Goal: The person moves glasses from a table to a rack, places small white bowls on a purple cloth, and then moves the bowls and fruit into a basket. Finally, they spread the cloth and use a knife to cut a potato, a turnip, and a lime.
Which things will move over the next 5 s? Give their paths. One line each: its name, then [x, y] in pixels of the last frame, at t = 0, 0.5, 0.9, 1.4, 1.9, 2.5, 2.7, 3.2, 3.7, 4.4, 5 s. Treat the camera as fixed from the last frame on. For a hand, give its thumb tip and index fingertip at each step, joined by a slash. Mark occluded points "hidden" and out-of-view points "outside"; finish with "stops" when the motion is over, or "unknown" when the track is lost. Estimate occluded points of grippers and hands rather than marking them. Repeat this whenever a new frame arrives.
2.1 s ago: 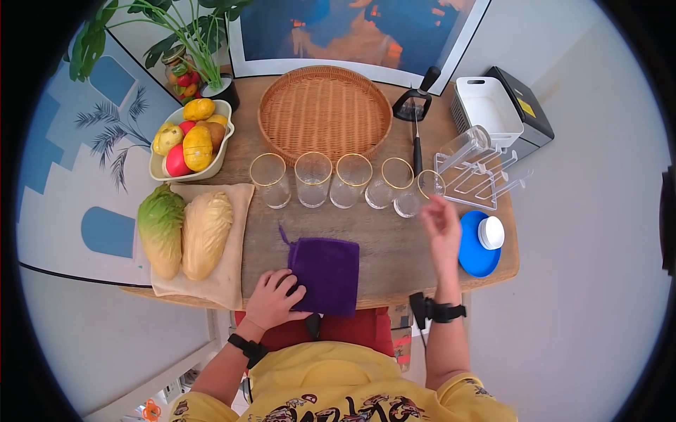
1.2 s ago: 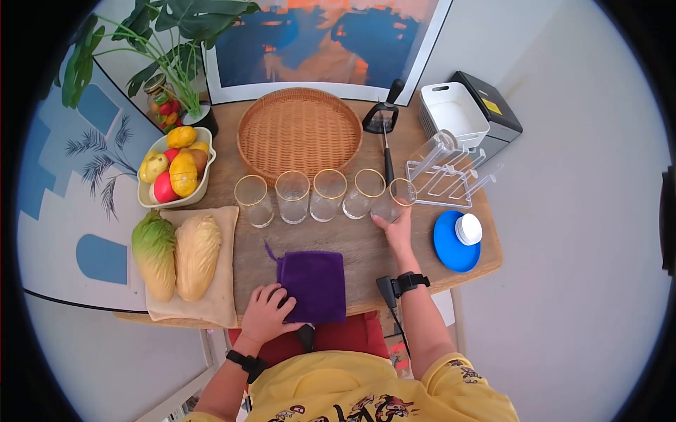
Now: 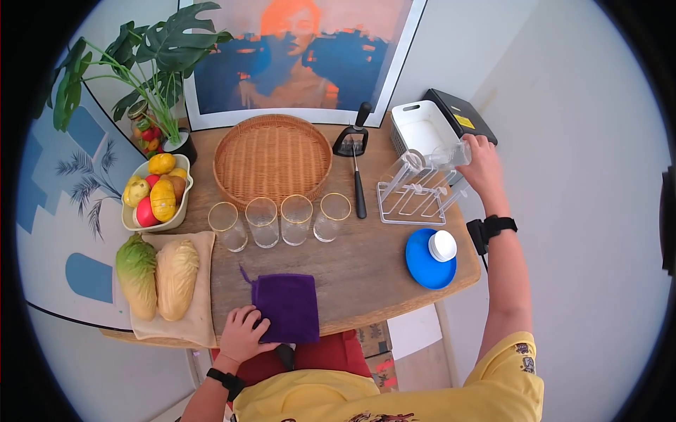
gold-rimmed drinking glass: [448, 156] [430, 163] [420, 171] [424, 170] stops
gold-rimmed drinking glass: [331, 217] [331, 217] [331, 217] [331, 217] [331, 217] [330, 216] [330, 217] [338, 223] [480, 178] [467, 169] [447, 172]
right hand: [460, 166]/[465, 139] [446, 165]/[442, 140] [430, 181]/[434, 153] [427, 181]/[431, 153] [371, 264]/[374, 246] [317, 232]/[339, 206] [317, 233]/[338, 208] [325, 238]/[346, 213] [475, 200]/[493, 170] [480, 165]/[473, 156] [453, 173]/[449, 170]

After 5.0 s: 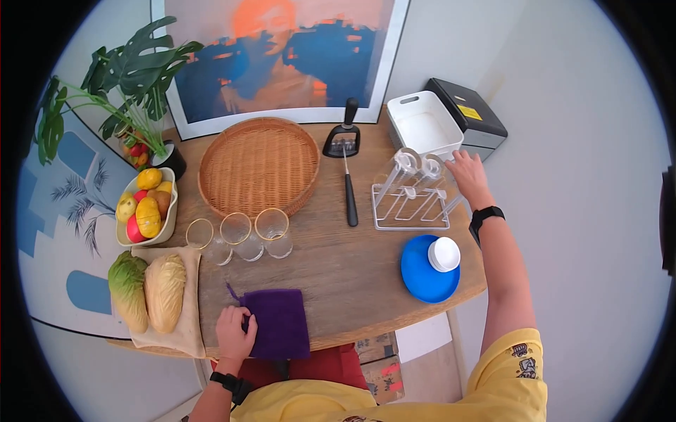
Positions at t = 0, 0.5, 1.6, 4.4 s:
gold-rimmed drinking glass: [275, 232] [275, 232] [275, 232] [415, 193]
right hand: [456, 171]/[451, 168] [458, 182]/[444, 159] [279, 255]/[299, 237] [407, 203]/[421, 169]

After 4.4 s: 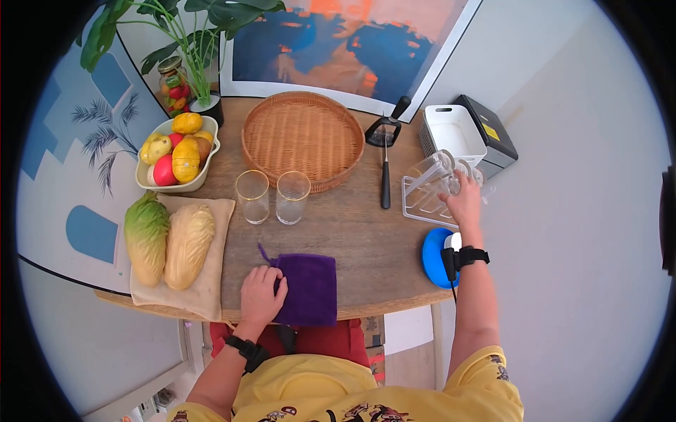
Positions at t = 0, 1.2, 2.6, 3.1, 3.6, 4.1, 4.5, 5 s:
gold-rimmed drinking glass: [292, 197] [293, 197] [486, 188] [486, 187] [467, 195] [457, 196] [460, 202] [460, 202]
right hand: [440, 196]/[455, 170] [283, 221]/[297, 191] [497, 202]/[502, 179] [500, 196]/[499, 176] [474, 205]/[475, 181] [462, 208]/[460, 183] [480, 191]/[476, 170] [279, 221]/[285, 187]

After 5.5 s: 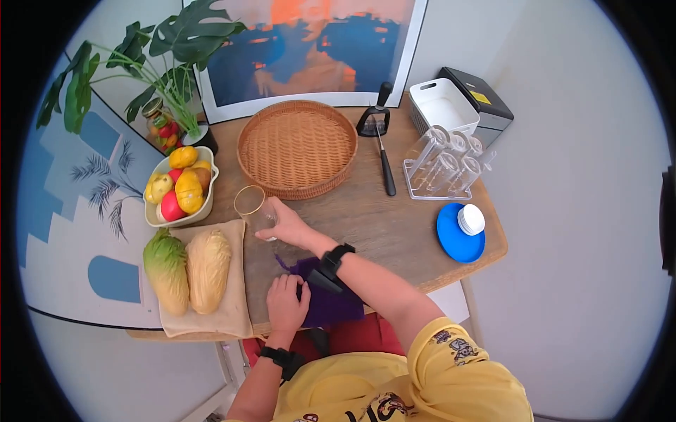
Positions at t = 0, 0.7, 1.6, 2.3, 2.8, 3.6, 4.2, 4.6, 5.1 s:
gold-rimmed drinking glass: [256, 211] [518, 165] [487, 163] [485, 169] stops
right hand: [257, 234]/[263, 204] [515, 182]/[531, 159] [491, 169]/[486, 160] [502, 155]/[497, 133] [334, 285]/[329, 264] [331, 276]/[321, 257] [340, 263]/[330, 251] stops

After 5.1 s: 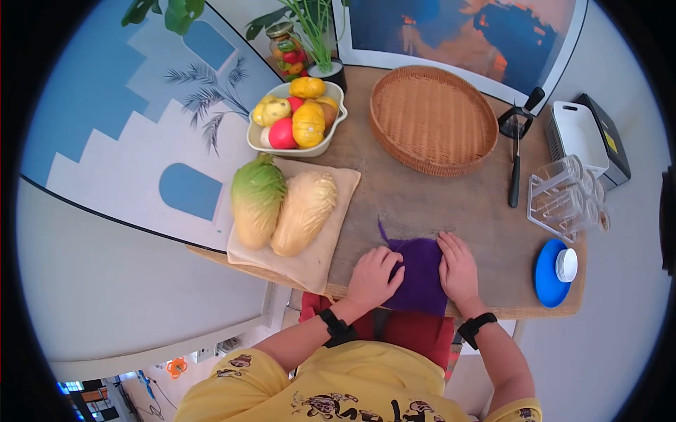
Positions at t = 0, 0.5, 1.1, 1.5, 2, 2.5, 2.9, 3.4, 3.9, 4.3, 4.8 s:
stack of small white bowls: [566, 265] [566, 265] [566, 265] [566, 265] [566, 265] [567, 264] [559, 257] [565, 258] [570, 256] [450, 260] [423, 259]
right hand: [444, 258]/[440, 239] [444, 259]/[441, 241] [442, 261]/[439, 242] [442, 260]/[440, 241] [444, 260]/[445, 242] [566, 263]/[586, 262] [550, 259]/[573, 252] [552, 260]/[575, 252] [556, 262]/[580, 251] [442, 279]/[464, 240] [413, 278]/[429, 245]

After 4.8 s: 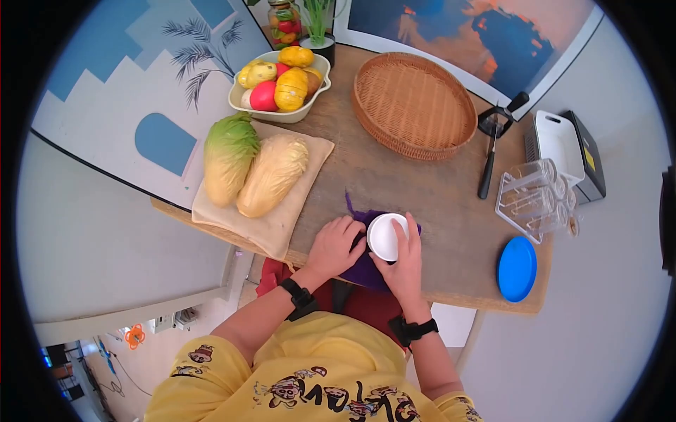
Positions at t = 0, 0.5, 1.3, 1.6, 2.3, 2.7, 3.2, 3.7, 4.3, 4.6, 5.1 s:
small white bowl: hidden hidden hidden hidden [395, 235] [383, 207] [357, 164] [362, 159] [355, 170] [347, 195] [342, 208]
left hand: [365, 240]/[360, 230] [387, 260]/[394, 222] [390, 259]/[393, 215] [391, 257]/[395, 214] [389, 256]/[403, 217] [379, 228]/[386, 186] [361, 182]/[353, 143] [366, 179]/[355, 141] [363, 189]/[348, 147] [354, 214]/[341, 174] [350, 225]/[338, 189]
right hand: [376, 253]/[396, 220] [380, 255]/[409, 216] [384, 252]/[412, 218] [383, 251]/[413, 218] [382, 252]/[419, 217] [377, 253]/[417, 217] [376, 253]/[413, 219] [376, 252]/[411, 220] [377, 252]/[409, 221] stops

